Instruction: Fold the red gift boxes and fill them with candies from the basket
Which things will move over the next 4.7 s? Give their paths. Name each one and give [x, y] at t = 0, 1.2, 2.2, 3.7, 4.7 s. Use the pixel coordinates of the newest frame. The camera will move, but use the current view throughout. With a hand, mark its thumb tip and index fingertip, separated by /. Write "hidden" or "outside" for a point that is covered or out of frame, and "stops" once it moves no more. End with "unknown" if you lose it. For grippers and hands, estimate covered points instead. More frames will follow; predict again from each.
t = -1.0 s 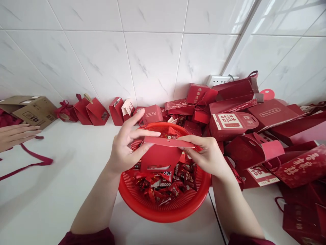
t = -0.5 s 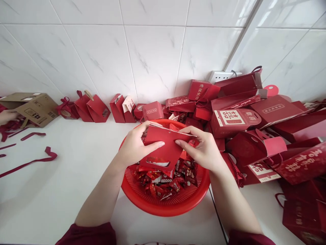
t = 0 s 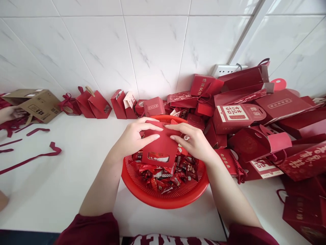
plain red gift box with a window: [160, 146] [80, 100] [112, 121] [106, 115] hidden
left hand: [157, 133]/[161, 130] [59, 109]/[55, 121] [104, 120]/[103, 126] [103, 113]/[101, 117] unknown
right hand: [173, 137]/[166, 126] [238, 121]/[251, 111] [225, 123]/[222, 118] [213, 118]/[209, 114] [211, 118]/[205, 114]

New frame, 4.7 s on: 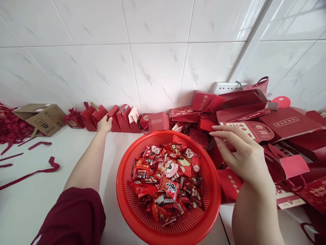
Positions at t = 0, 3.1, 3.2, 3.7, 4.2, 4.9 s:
red floral gift box: [183, 114] [181, 113] [182, 108] [166, 152] [167, 154] [174, 166]
right hand: [217, 140]/[211, 135] [177, 122]/[177, 116] [181, 115]/[181, 107] [189, 161]/[180, 144] [186, 160]/[179, 155] [187, 179]/[186, 180]

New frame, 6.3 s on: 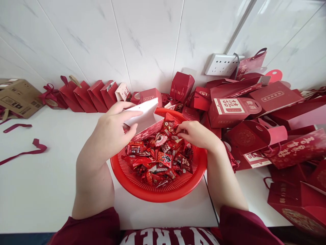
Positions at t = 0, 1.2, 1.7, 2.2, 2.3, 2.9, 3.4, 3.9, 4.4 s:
red floral gift box: [144, 119] [147, 122] [139, 121] [140, 121] [141, 121] [144, 120] [147, 111] [158, 125] [150, 117]
red candy packet with white label: hidden hidden hidden hidden hidden [175, 151] [176, 119] [186, 120] hidden
left hand: [136, 124]/[143, 114] [136, 126]/[148, 116] [131, 120]/[136, 110] [133, 120]/[140, 110] [133, 120]/[141, 111] [137, 122]/[144, 109] [138, 116]/[146, 102] [161, 136]/[171, 115] [146, 122]/[154, 107]
right hand: [181, 134]/[177, 137] [179, 131]/[170, 128] [171, 146]/[167, 149] [173, 156]/[170, 150] [175, 158]/[168, 150] [170, 157]/[175, 155] [180, 115]/[187, 117] [191, 130]/[201, 130] [174, 131]/[159, 122]

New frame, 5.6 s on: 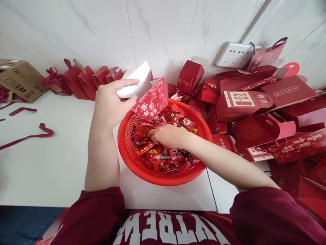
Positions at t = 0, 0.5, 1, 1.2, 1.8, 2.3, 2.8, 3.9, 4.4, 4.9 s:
red floral gift box: [146, 93] [147, 93] [154, 98] [154, 98] [154, 100] [153, 101] [158, 102] [169, 120] [165, 121] [175, 118]
small red and white wrapped candy: hidden hidden hidden hidden hidden [169, 129] [180, 113] hidden hidden hidden
left hand: [135, 98]/[138, 80] [138, 97]/[139, 81] [146, 104]/[151, 86] [145, 104]/[150, 87] [146, 105]/[150, 89] [145, 103]/[149, 91] [150, 108]/[158, 95] [167, 123]/[170, 91] [159, 121]/[160, 116] [166, 115]/[164, 113]
right hand: [157, 137]/[159, 144] [154, 168]/[147, 169] [167, 167]/[156, 169] [167, 168]/[152, 169] [162, 155]/[150, 165] [175, 125]/[164, 124] [185, 119]/[180, 109] [177, 124]/[174, 107] [175, 124]/[172, 117] [187, 114]/[182, 115]

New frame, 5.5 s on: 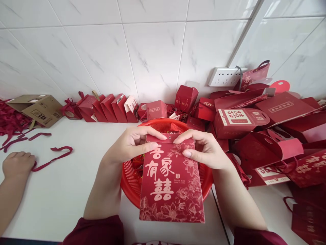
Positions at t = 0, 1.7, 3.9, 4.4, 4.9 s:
red floral gift box: [171, 178] hidden [103, 119] stops
right hand: [181, 153]/[175, 145] [186, 137]/[183, 117] outside [270, 104]/[278, 99] [252, 90]/[260, 97]

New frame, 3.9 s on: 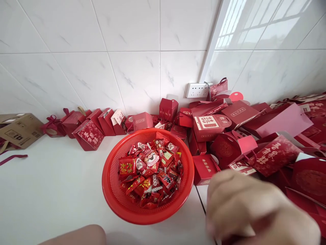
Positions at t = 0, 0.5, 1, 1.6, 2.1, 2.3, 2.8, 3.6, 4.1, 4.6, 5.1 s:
red floral gift box: [210, 108] [210, 108] [208, 109] [159, 148] [150, 156] [149, 157] [145, 158] [145, 154] [141, 144] [133, 131] [131, 131]
right hand: outside [228, 112]/[234, 108] [216, 102]/[223, 107] [166, 149]/[165, 141] [165, 153]/[158, 155] [157, 154]/[152, 155] [151, 158]/[149, 159] [156, 166]/[146, 147] [160, 148]/[150, 134] [156, 154]/[151, 159] [142, 171]/[127, 159]

